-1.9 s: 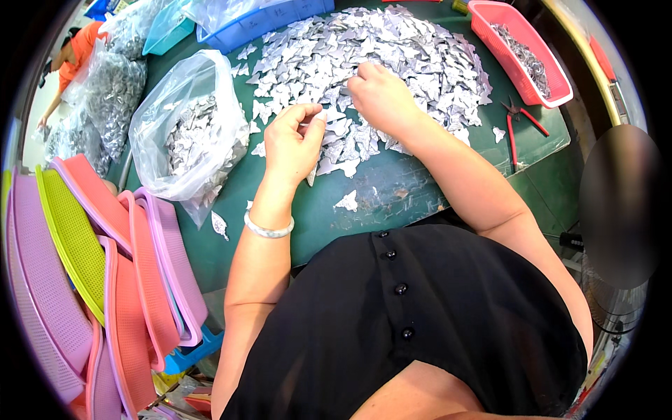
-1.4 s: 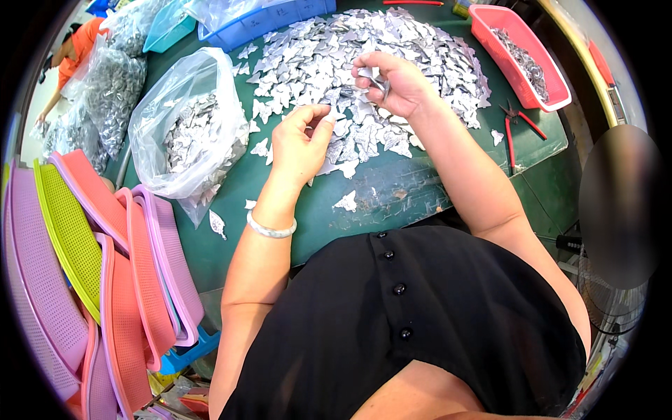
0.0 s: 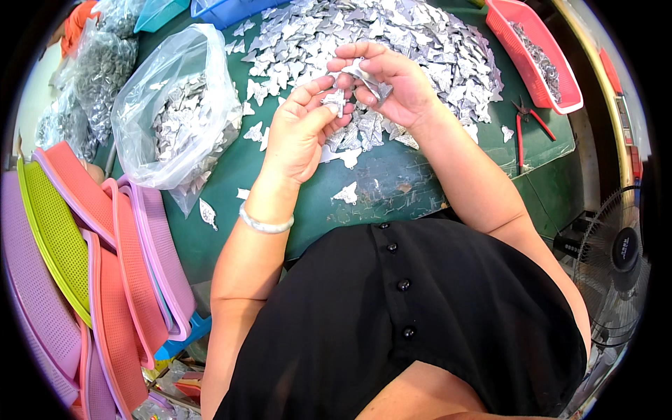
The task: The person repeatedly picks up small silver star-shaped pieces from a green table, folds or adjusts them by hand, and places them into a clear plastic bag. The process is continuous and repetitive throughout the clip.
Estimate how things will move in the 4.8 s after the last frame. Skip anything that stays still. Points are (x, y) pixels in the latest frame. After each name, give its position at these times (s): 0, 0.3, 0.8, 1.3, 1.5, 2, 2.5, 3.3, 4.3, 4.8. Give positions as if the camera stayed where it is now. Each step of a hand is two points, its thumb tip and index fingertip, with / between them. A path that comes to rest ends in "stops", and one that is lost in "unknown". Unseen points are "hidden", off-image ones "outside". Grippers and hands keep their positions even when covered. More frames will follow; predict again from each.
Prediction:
small bunch of silver butterfly-shaped pieces: (368, 80) (360, 84) (452, 41) (444, 32) (372, 57) (346, 84) (356, 78) (330, 80) (322, 109) (317, 112)
left hand: (327, 99)/(333, 81) (331, 108)/(320, 74) (325, 101)/(318, 82) (334, 105)/(339, 94) (339, 102)/(342, 91) (340, 100)/(336, 102) (333, 107)/(336, 102) (319, 93)/(329, 97) (304, 91)/(321, 85) (289, 86)/(325, 81)
right hand: (365, 60)/(342, 53) (347, 89)/(342, 85) (445, 18)/(443, 18) (457, 7)/(434, 6) (400, 18)/(361, 21) (375, 37)/(325, 46) (372, 44)/(337, 40) (330, 91)/(308, 53) (335, 86)/(312, 60) (347, 72)/(319, 57)

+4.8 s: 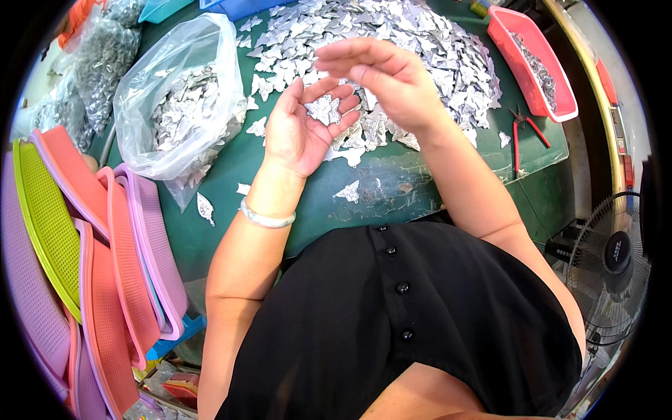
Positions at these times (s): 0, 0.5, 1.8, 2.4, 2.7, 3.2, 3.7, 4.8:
small bunch of silver butterfly-shaped pieces: (323, 109) (259, 69) hidden hidden hidden hidden hidden hidden
handful of silver butterfly-shaped pieces: hidden hidden (373, 52) (352, 96) (354, 94) (352, 97) (356, 87) (364, 84)
small stack of silver butterfly-shaped pieces: hidden hidden hidden hidden (301, 103) (307, 111) (317, 123) (334, 123)
left hand: (297, 82)/(333, 79) (263, 62)/(263, 44) (322, 87)/(319, 73) (318, 91)/(317, 86) (296, 87)/(300, 81) (338, 105)/(327, 106) (319, 95)/(322, 101) (336, 100)/(334, 100)
right hand: (358, 71)/(331, 54) (400, 40)/outside (371, 35)/(356, 31) (353, 76)/(332, 76) (360, 64)/(334, 71) (358, 67)/(331, 73) (371, 57)/(338, 60) (373, 63)/(353, 52)

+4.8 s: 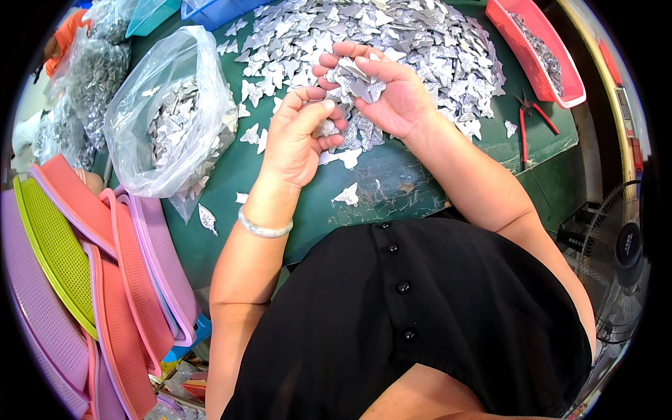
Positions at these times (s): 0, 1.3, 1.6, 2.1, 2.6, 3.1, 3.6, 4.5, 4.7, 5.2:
handful of silver butterfly-shaped pieces: (355, 82) (504, 17) (464, 20) (344, 89) (355, 92) (347, 100) (353, 99) (351, 96) (357, 101) (356, 112)
small stack of silver butterfly-shaped pieces: (327, 126) (308, 124) (312, 125) (309, 121) (310, 112) (313, 130) (309, 118) (304, 111) (317, 123) hidden
left hand: (326, 102)/(325, 101) (305, 95)/(314, 96) (309, 96)/(319, 96) (307, 88)/(311, 94) (298, 90)/(302, 89) (325, 100)/(327, 100) (307, 91)/(314, 89) (297, 99)/(308, 83) (320, 101)/(326, 93) (350, 115)/(344, 97)
right hand: (362, 58)/(341, 48) outside (469, 3)/outside (352, 87)/(320, 63) (350, 89)/(325, 61) (343, 115)/(315, 72) (345, 109)/(326, 96) (350, 99)/(324, 69) (349, 60)/(329, 73) (341, 62)/(318, 84)

